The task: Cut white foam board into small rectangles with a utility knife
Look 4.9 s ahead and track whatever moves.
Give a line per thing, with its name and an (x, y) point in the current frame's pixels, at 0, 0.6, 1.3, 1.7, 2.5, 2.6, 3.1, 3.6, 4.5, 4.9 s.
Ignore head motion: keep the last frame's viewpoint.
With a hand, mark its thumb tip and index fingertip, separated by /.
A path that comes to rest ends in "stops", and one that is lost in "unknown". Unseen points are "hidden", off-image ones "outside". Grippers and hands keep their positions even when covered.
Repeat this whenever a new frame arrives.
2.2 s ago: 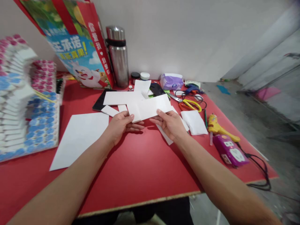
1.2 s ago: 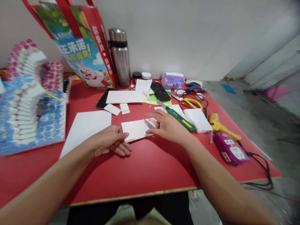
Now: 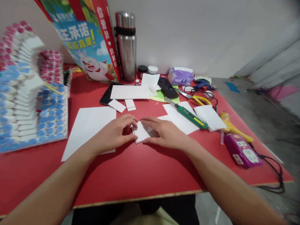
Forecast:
white foam board strip: (151, 129) (151, 129) (151, 129) (150, 129) (152, 127) (152, 128) (152, 127) (153, 124) (152, 122) (150, 123)
green utility knife: (189, 115) (189, 115) (189, 115) (189, 115) (189, 115) (189, 115) (189, 115) (189, 115) (188, 111) (179, 129)
small white foam template rectangle: (137, 133) (137, 133) (137, 133) (137, 133) (139, 132) (139, 132) (139, 132) (139, 129) (137, 126) (137, 127)
left hand: (138, 136)/(136, 130) (138, 136)/(136, 131) (138, 137)/(136, 132) (135, 131)/(137, 126) (142, 143)/(137, 132) (142, 142)/(138, 132) (143, 142)/(137, 135) (140, 137)/(137, 132) (139, 134)/(135, 130) (138, 134)/(134, 130)
right hand: (143, 141)/(140, 121) (142, 142)/(139, 122) (141, 142)/(138, 122) (141, 141)/(138, 123) (141, 141)/(139, 121) (141, 141)/(139, 122) (141, 140)/(139, 121) (163, 112)/(161, 105) (188, 117)/(190, 105) (174, 128)/(170, 128)

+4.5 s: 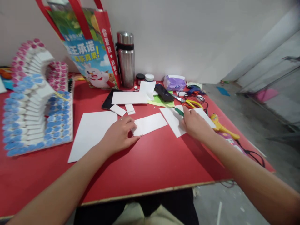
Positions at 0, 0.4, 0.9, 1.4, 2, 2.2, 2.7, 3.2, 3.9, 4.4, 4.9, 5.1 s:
green utility knife: (181, 113) (174, 128) (153, 135) (151, 137) (156, 145) (159, 155) (179, 158) (157, 120) (159, 122) stops
small white foam template rectangle: (137, 128) (137, 128) (137, 128) (137, 128) (137, 128) (137, 128) (135, 130) (128, 127) (125, 121) (119, 107) (144, 126) (144, 127)
left hand: (139, 135)/(135, 132) (138, 135)/(134, 132) (138, 135)/(134, 133) (138, 136)/(134, 133) (139, 136)/(133, 133) (139, 135)/(133, 132) (138, 137)/(134, 131) (131, 135)/(132, 123) (129, 128)/(129, 117) (123, 112)/(116, 100) (149, 132)/(144, 117) (148, 133)/(145, 120)
right hand: (182, 118)/(183, 108) (170, 128)/(166, 128) (151, 136)/(143, 120) (149, 137)/(142, 123) (154, 146)/(145, 131) (161, 156)/(148, 136) (175, 160)/(165, 138) (152, 122)/(151, 119) (154, 125)/(155, 120) (155, 124)/(155, 118) stops

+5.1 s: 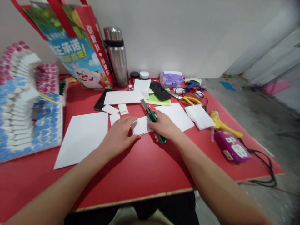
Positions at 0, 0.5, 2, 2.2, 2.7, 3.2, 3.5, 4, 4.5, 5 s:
green utility knife: (154, 121) (153, 120) (154, 120) (153, 120) (153, 120) (152, 120) (152, 120) (154, 136) (151, 136) (157, 145)
left hand: (140, 134)/(138, 120) (140, 135)/(136, 127) (136, 143)/(137, 129) (135, 141)/(137, 128) (137, 136)/(136, 128) (139, 137)/(136, 129) (140, 135)/(136, 130) (140, 136)/(135, 133) stops
right hand: (150, 124)/(148, 116) (149, 124)/(149, 117) (149, 124)/(148, 116) (149, 125)/(148, 116) (149, 124)/(150, 118) (149, 125)/(149, 118) (149, 117)/(148, 110) (150, 134)/(142, 124) (147, 134)/(141, 125) (153, 145)/(147, 132)

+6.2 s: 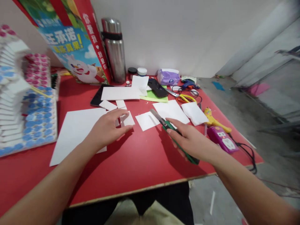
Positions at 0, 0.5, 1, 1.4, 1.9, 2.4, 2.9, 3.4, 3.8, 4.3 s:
green utility knife: (172, 133) (173, 128) (161, 124) (159, 124) (158, 125) (158, 124) (161, 123) (158, 123) (158, 123) (163, 132)
small white foam template rectangle: (124, 117) (144, 121) (144, 121) (143, 121) stops
small white foam rectangle: (129, 120) (122, 116) stops
left hand: (133, 125)/(129, 114) (148, 128)/(145, 118) (151, 129)/(142, 127) (149, 129)/(142, 124) (145, 127)/(143, 120) (145, 128)/(141, 120) (144, 128)/(142, 120) (144, 125)/(142, 120) stops
right hand: (168, 130)/(163, 120) (169, 126)/(164, 122) (157, 124)/(156, 127) (156, 126)/(155, 126) (155, 126)/(156, 126) (155, 127)/(156, 127) (158, 122)/(154, 119) (156, 124)/(148, 116) (155, 122)/(147, 118) (161, 132)/(153, 124)

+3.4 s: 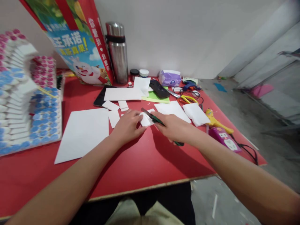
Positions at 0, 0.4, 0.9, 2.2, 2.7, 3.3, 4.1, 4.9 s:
white foam board strip: (148, 117) (148, 118) (149, 118) (155, 116) stops
green utility knife: (160, 123) (160, 124) (165, 133) (173, 121) (166, 121) (168, 119) (165, 121) (165, 121)
small white foam template rectangle: (144, 120) (144, 119) (145, 119) (151, 116) stops
left hand: (146, 125)/(144, 121) (146, 125)/(144, 121) (146, 126)/(143, 122) (155, 122)/(152, 115) (156, 123)/(152, 118) (153, 122)/(150, 118) (155, 124)/(151, 119) (153, 123)/(150, 116)
right hand: (158, 124)/(150, 117) (156, 123)/(149, 118) (163, 132)/(155, 125) (168, 120)/(168, 123) (161, 120)/(162, 123) (163, 116)/(164, 118) (160, 119)/(163, 124) (159, 119)/(163, 124)

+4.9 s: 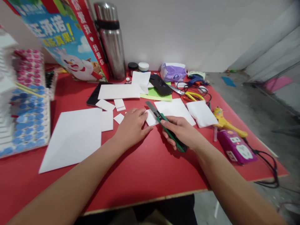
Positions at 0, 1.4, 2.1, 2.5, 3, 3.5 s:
white foam board strip: (152, 117) (153, 117) (153, 117) (154, 117) (155, 116) (165, 118)
green utility knife: (165, 124) (173, 123) (167, 125) (168, 128) (177, 147) (195, 122)
right hand: (159, 122)/(163, 127) (167, 122)/(163, 111) (164, 124)/(155, 114) (165, 126)/(156, 115) (177, 147)/(166, 130) (192, 127)/(193, 108)

